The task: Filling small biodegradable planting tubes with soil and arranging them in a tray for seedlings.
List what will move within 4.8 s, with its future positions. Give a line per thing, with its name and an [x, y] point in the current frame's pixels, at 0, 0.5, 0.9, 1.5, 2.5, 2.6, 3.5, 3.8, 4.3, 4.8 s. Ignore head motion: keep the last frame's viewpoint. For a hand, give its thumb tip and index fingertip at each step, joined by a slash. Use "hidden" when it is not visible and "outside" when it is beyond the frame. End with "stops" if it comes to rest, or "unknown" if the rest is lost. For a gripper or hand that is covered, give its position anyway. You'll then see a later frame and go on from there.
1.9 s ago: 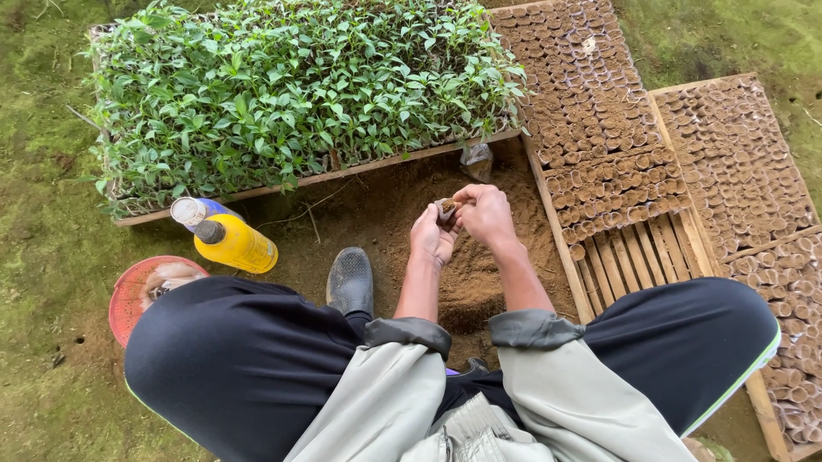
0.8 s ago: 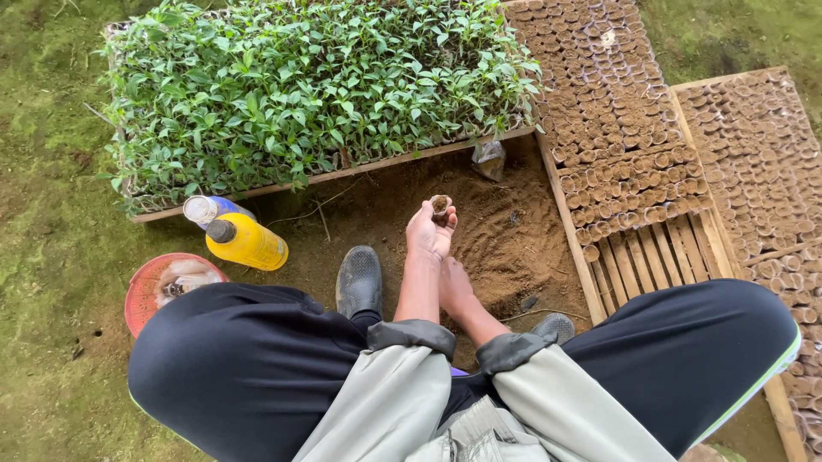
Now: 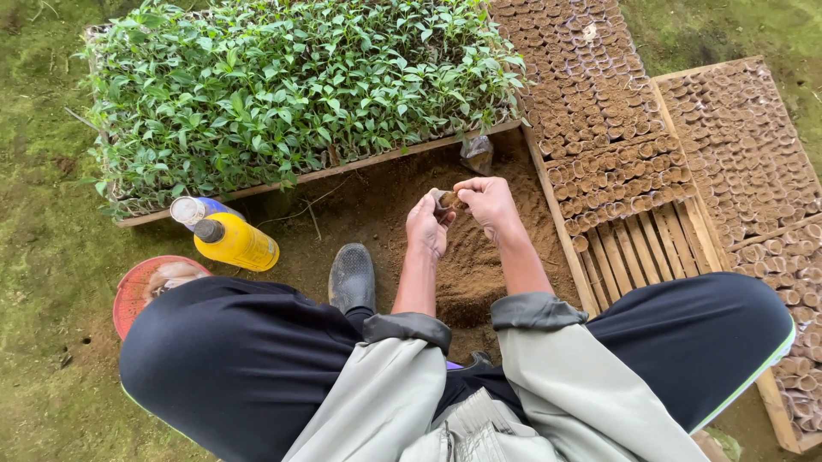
small translucent planting tube: [441, 204] [446, 206] [440, 208] [457, 209] [486, 211] [488, 212] [593, 244] [587, 239] stops
left hand: [425, 194]/[433, 188] [425, 195]/[435, 190] [421, 201]/[435, 198] [439, 202]/[454, 199] [464, 202]/[474, 197] [466, 204]/[476, 200] [555, 251]/[547, 242] [572, 254]/[564, 236] [566, 258]/[554, 239] [484, 221]/[488, 227]
right hand: [460, 192]/[455, 185] [459, 194]/[460, 185] [457, 209]/[464, 206] [455, 264]/[455, 263] [474, 203]/[485, 200] [477, 203]/[492, 199] [600, 241]/[599, 240] [591, 237]/[592, 234] [580, 235]/[584, 233] [530, 193]/[527, 195]

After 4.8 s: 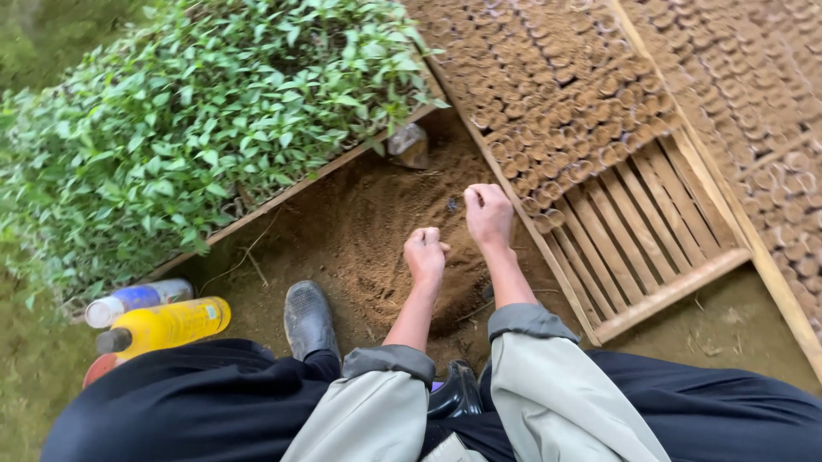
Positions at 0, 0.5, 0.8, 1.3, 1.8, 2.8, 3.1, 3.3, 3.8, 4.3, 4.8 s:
small translucent planting tube: hidden hidden hidden [417, 165] [400, 231] [401, 239] [398, 240] [395, 238] [388, 250] [389, 243] [398, 241]
left hand: [433, 231]/[440, 236] [379, 231]/[384, 231] [378, 230]/[381, 227] [386, 226]/[384, 221] [391, 233]/[393, 231] [399, 245]/[403, 245] [394, 245]/[395, 247] [386, 243]/[390, 250] [388, 241]/[388, 252] [383, 242]/[385, 242] [387, 246]/[386, 244]
right hand: [469, 192]/[467, 194] [419, 148]/[421, 146] [426, 150]/[426, 148] [426, 167]/[427, 167] [408, 232]/[409, 231] [407, 230]/[413, 223] [408, 224]/[412, 221] [412, 216]/[411, 222] [394, 254]/[389, 247] [392, 244]/[393, 239] [405, 240]/[401, 239]

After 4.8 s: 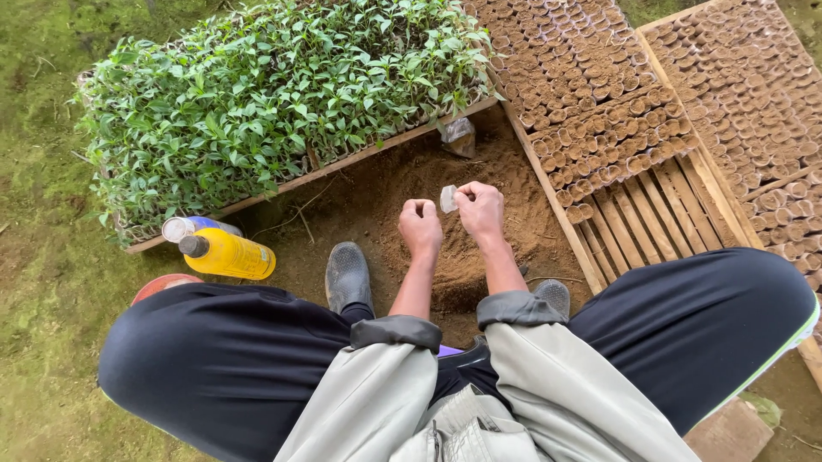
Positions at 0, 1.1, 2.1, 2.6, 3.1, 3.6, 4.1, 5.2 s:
small translucent planting tube: [448, 199] [417, 212] [417, 203] [420, 205] [427, 206] [427, 201] [435, 210] [419, 198]
left hand: [435, 206]/[434, 205] [414, 216]/[416, 217] [414, 207]/[417, 208] [420, 208]/[423, 208] [429, 208]/[431, 206] [414, 208]/[432, 211] [428, 202]/[430, 197] [406, 192]/[414, 187]
right hand: [455, 198]/[451, 197] [433, 244]/[442, 237] [425, 197]/[423, 193] [429, 204]/[422, 193] [432, 206]/[432, 205] [434, 199]/[435, 192] [436, 202]/[442, 199] [432, 253]/[435, 246]

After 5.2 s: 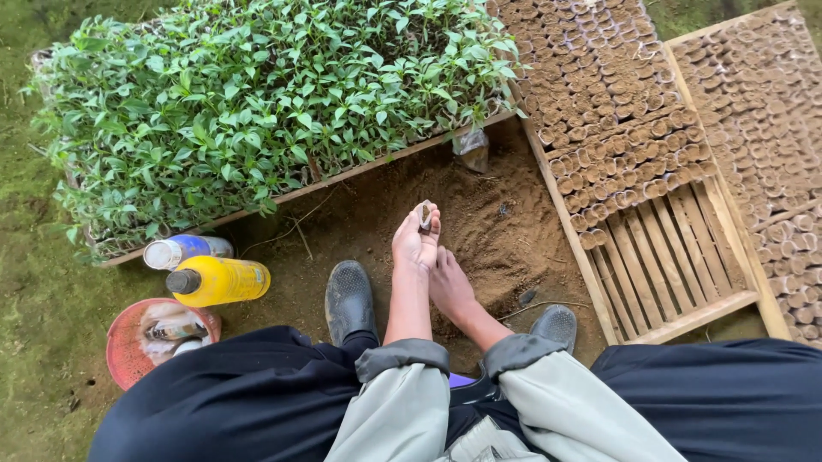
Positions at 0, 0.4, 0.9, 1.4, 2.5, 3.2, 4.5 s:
small translucent planting tube: [425, 217] [459, 221] [481, 224] [488, 224] [456, 226] [458, 218] [445, 217]
left hand: [411, 210]/[420, 205] [441, 208]/[450, 202] [464, 208]/[470, 202] [471, 211]/[478, 206] [439, 213]/[449, 212] [441, 201]/[447, 196] [425, 210]/[439, 204]
right hand: [435, 275]/[437, 266] [471, 253]/[474, 248] [501, 219]/[497, 209] [513, 225]/[505, 210] [457, 288]/[457, 287] [479, 210]/[472, 198] [441, 287]/[446, 280]

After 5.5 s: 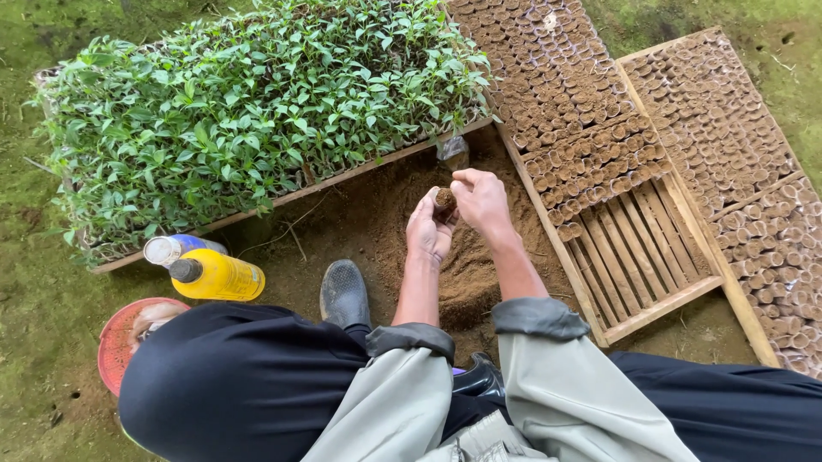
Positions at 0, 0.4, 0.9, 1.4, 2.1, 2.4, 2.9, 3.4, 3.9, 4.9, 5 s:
small translucent planting tube: [443, 203] [443, 205] [485, 223] [596, 232] [585, 225] stops
small translucent planting tube: hidden hidden hidden hidden hidden hidden hidden hidden [460, 161] [479, 203] [483, 203]
left hand: [425, 195]/[433, 187] [425, 198]/[435, 189] [475, 213]/[478, 209] [556, 246]/[545, 234] [556, 244]/[549, 240] [551, 245]/[544, 243] [488, 223]/[488, 223] [424, 198]/[431, 203] [429, 195]/[433, 197] [468, 203]/[463, 199] [457, 205]/[459, 214]
right hand: [451, 188]/[450, 179] [444, 198]/[455, 189] [499, 213]/[498, 210] [600, 231]/[598, 228] [590, 223]/[590, 229] [582, 235]/[576, 240] [554, 213]/[549, 212] [449, 157]/[454, 161] [468, 162]/[468, 162] [489, 194]/[489, 198] [490, 198]/[493, 199]

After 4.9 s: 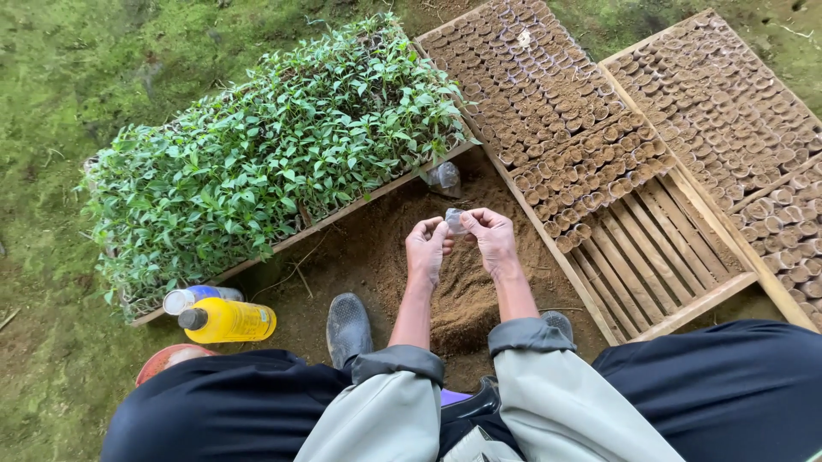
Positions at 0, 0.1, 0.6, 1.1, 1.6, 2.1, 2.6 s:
small translucent planting tube: [455, 221] [455, 221] [445, 227] [444, 226] [436, 232] stops
left hand: [444, 223]/[442, 219] [435, 225]/[439, 234] [448, 229]/[446, 232] [445, 230]/[450, 231] [441, 227]/[446, 237] stops
right hand: [461, 212]/[462, 215] [460, 216]/[464, 216] [446, 231]/[453, 228] [445, 231]/[447, 228] [442, 236]/[443, 233] [444, 230]/[446, 228] [435, 226]/[440, 229]

